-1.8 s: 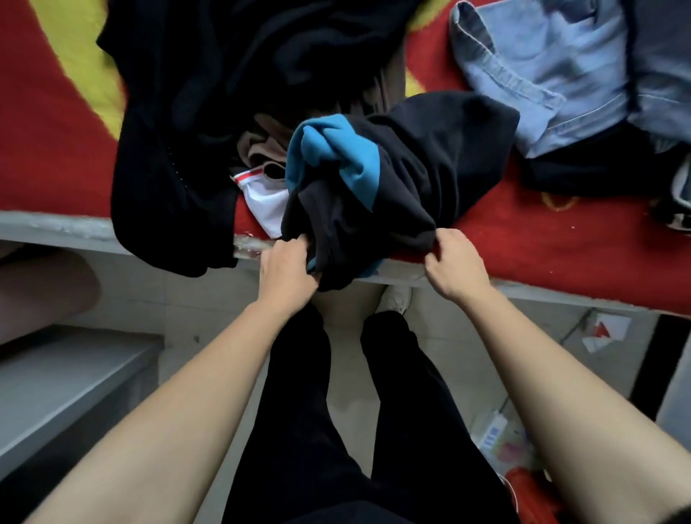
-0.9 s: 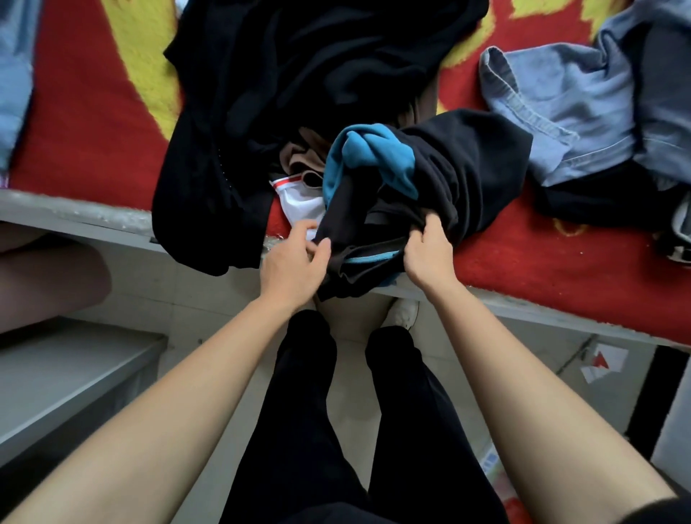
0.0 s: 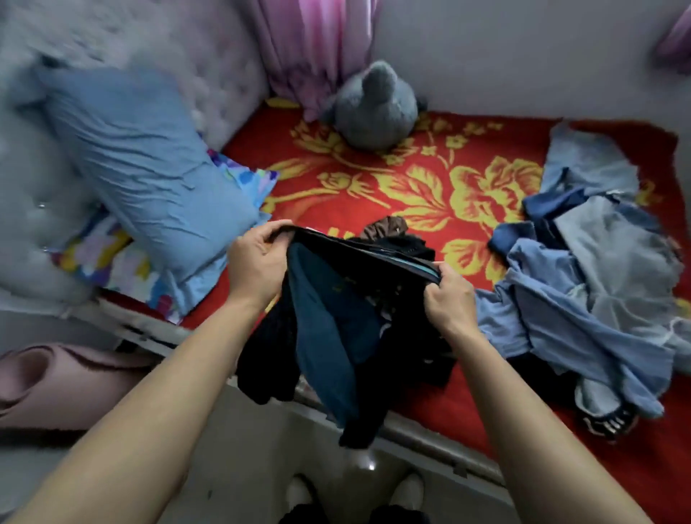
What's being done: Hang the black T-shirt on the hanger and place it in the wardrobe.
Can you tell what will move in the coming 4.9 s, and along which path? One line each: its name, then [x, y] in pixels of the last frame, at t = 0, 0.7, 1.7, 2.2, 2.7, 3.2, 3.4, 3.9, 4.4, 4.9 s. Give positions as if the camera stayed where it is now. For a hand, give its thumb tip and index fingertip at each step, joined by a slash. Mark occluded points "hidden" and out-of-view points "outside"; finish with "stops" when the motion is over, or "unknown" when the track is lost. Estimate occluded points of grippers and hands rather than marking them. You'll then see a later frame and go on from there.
black and teal printed shirt: [351, 330] outside hidden hidden hidden hidden hidden hidden hidden outside

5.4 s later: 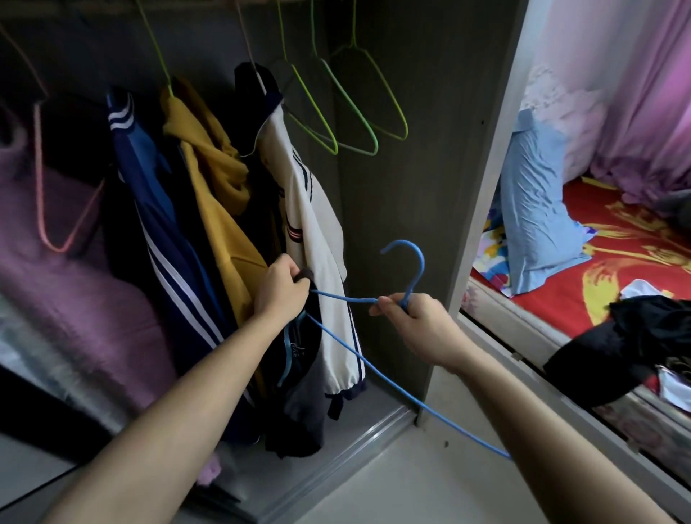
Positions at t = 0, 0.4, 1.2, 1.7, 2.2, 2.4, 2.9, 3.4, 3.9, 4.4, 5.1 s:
black and teal printed shirt: [297, 384] [322, 394] [309, 325] [302, 325] [328, 331] [329, 330] [327, 327] [332, 330] [337, 336] [370, 325] [364, 303]
blue hanger: [394, 324] [375, 317] [384, 209] [344, 184] [333, 191] [335, 188] [317, 189] [305, 182] [347, 199] [348, 173] [362, 138]
left hand: [300, 278]/[295, 278] [318, 280]/[319, 268] [309, 198]/[304, 200] [264, 177]/[263, 195] [268, 194]/[268, 214] [275, 189]/[277, 209] [258, 179]/[267, 214] [241, 181]/[252, 210] [298, 191]/[296, 222] [296, 185]/[304, 208] [311, 179]/[308, 197]
right hand: [386, 295]/[374, 313] [369, 276]/[354, 298] [356, 288]/[364, 267] [391, 299]/[405, 295] [446, 256]/[446, 244] [446, 259]/[446, 244] [461, 264]/[477, 224] [450, 266]/[454, 225] [424, 253]/[427, 245] [390, 182]/[388, 181] [398, 142]/[404, 153]

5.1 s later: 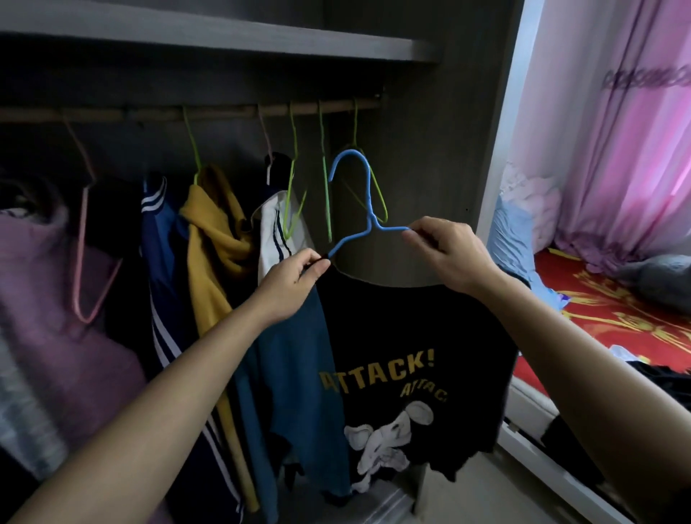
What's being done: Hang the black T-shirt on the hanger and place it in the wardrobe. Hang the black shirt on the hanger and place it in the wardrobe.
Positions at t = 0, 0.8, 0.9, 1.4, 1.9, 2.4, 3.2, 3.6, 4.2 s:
black and teal printed shirt: [373, 373] [357, 400] [343, 395] [245, 307] [254, 312] [269, 311] [269, 311] hidden hidden
blue hanger: [370, 224] [351, 231] [328, 220] [245, 147] [237, 172] [252, 197] [252, 197] hidden hidden
left hand: [329, 259]/[324, 274] [265, 237]/[259, 206] [230, 252]/[219, 200] [171, 227]/[161, 185] [198, 240]/[175, 192] [203, 233]/[187, 213] [498, 391]/[480, 336] outside outside
right hand: [405, 231]/[409, 240] [359, 247]/[370, 269] [334, 239]/[337, 259] [242, 166]/[235, 172] [235, 180]/[235, 196] [281, 229]/[279, 216] [618, 449]/[645, 402] outside outside

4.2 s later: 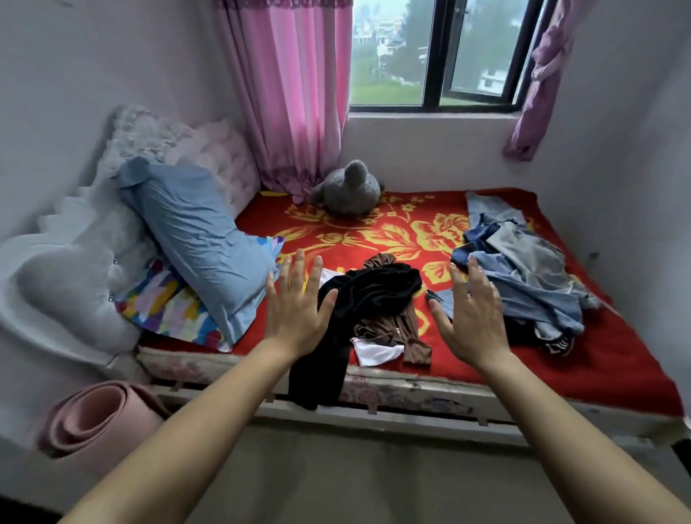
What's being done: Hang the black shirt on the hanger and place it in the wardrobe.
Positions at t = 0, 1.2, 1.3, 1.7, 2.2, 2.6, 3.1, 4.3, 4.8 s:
black long-sleeved shirt: [367, 294] [367, 294] [367, 294] [365, 289] [356, 305] [358, 309] [356, 315] [312, 255] [274, 305]
left hand: [333, 292]/[316, 264] [350, 315]/[330, 301] [348, 320]/[326, 304] [323, 317]/[326, 305] [335, 310]/[329, 301] [365, 311]/[361, 296] [359, 310]/[356, 295] [282, 231]/[283, 221] [210, 319]/[210, 297]
right hand: [433, 302]/[454, 269] [394, 323]/[401, 309] [389, 330]/[396, 314] [378, 292]/[396, 303] [385, 338]/[378, 338] [377, 319]/[379, 331] [395, 318]/[393, 315] [333, 212]/[331, 223] [290, 253]/[291, 253]

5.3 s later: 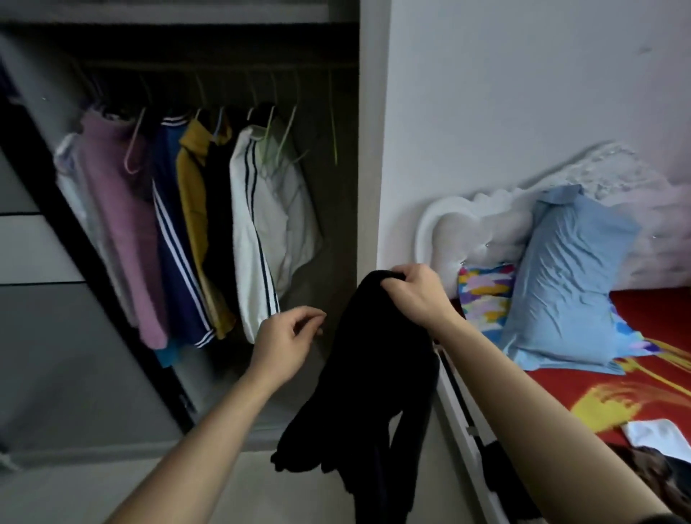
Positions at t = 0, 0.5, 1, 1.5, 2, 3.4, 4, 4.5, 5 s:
black long-sleeved shirt: [373, 384] [314, 330] [280, 263] [215, 248] [203, 238] [205, 220] [202, 248] [216, 292] [223, 312]
lime green hanger: [333, 124] [333, 124] [333, 124] [333, 124] [333, 124] [324, 122] [315, 150] [289, 271] [297, 305]
left hand: [321, 320]/[329, 318] [259, 270]/[264, 278] [245, 205]/[251, 205] [203, 189]/[210, 192] [201, 193]/[202, 194] [218, 184]/[223, 178] [216, 202]/[227, 195] [239, 234]/[244, 229] [243, 249]/[246, 253]
right hand: [385, 282]/[387, 297] [318, 259]/[320, 262] [293, 235]/[293, 247] [245, 198]/[241, 202] [227, 174]/[230, 167] [320, 117]/[321, 118] [300, 186]/[301, 205] [285, 249]/[288, 263] [287, 278]/[286, 291]

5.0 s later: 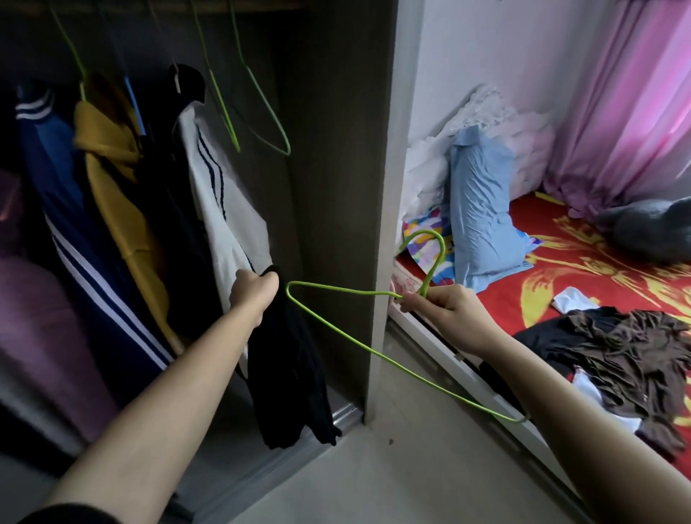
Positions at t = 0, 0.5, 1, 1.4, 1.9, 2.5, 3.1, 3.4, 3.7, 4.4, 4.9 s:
black long-sleeved shirt: [286, 367] [362, 389] [401, 354] [403, 301] [392, 294] [375, 318] [396, 319] [390, 341] [383, 328] [407, 318] [477, 332]
lime green hanger: [405, 319] [426, 351] [430, 337] [436, 282] [447, 239] [423, 211] [425, 206] [419, 218] [413, 217] [378, 187] [438, 207]
left hand: [269, 277]/[261, 281] [355, 288]/[352, 283] [381, 252]/[393, 238] [421, 220]/[432, 205] [416, 187]/[392, 197] [460, 168]/[416, 195] [441, 163]/[416, 192] [435, 177]/[405, 207] [427, 175]/[398, 207] [400, 187]/[374, 213] [452, 219]/[453, 217]
right hand: [406, 292]/[401, 308] [414, 312]/[424, 337] [416, 291]/[432, 319] [434, 233]/[444, 261] [467, 208]/[454, 234] [476, 241]/[469, 248] [419, 288]/[437, 279] [439, 334]/[453, 323] [445, 335]/[452, 330] [532, 277]/[529, 258] [507, 225]/[501, 225]

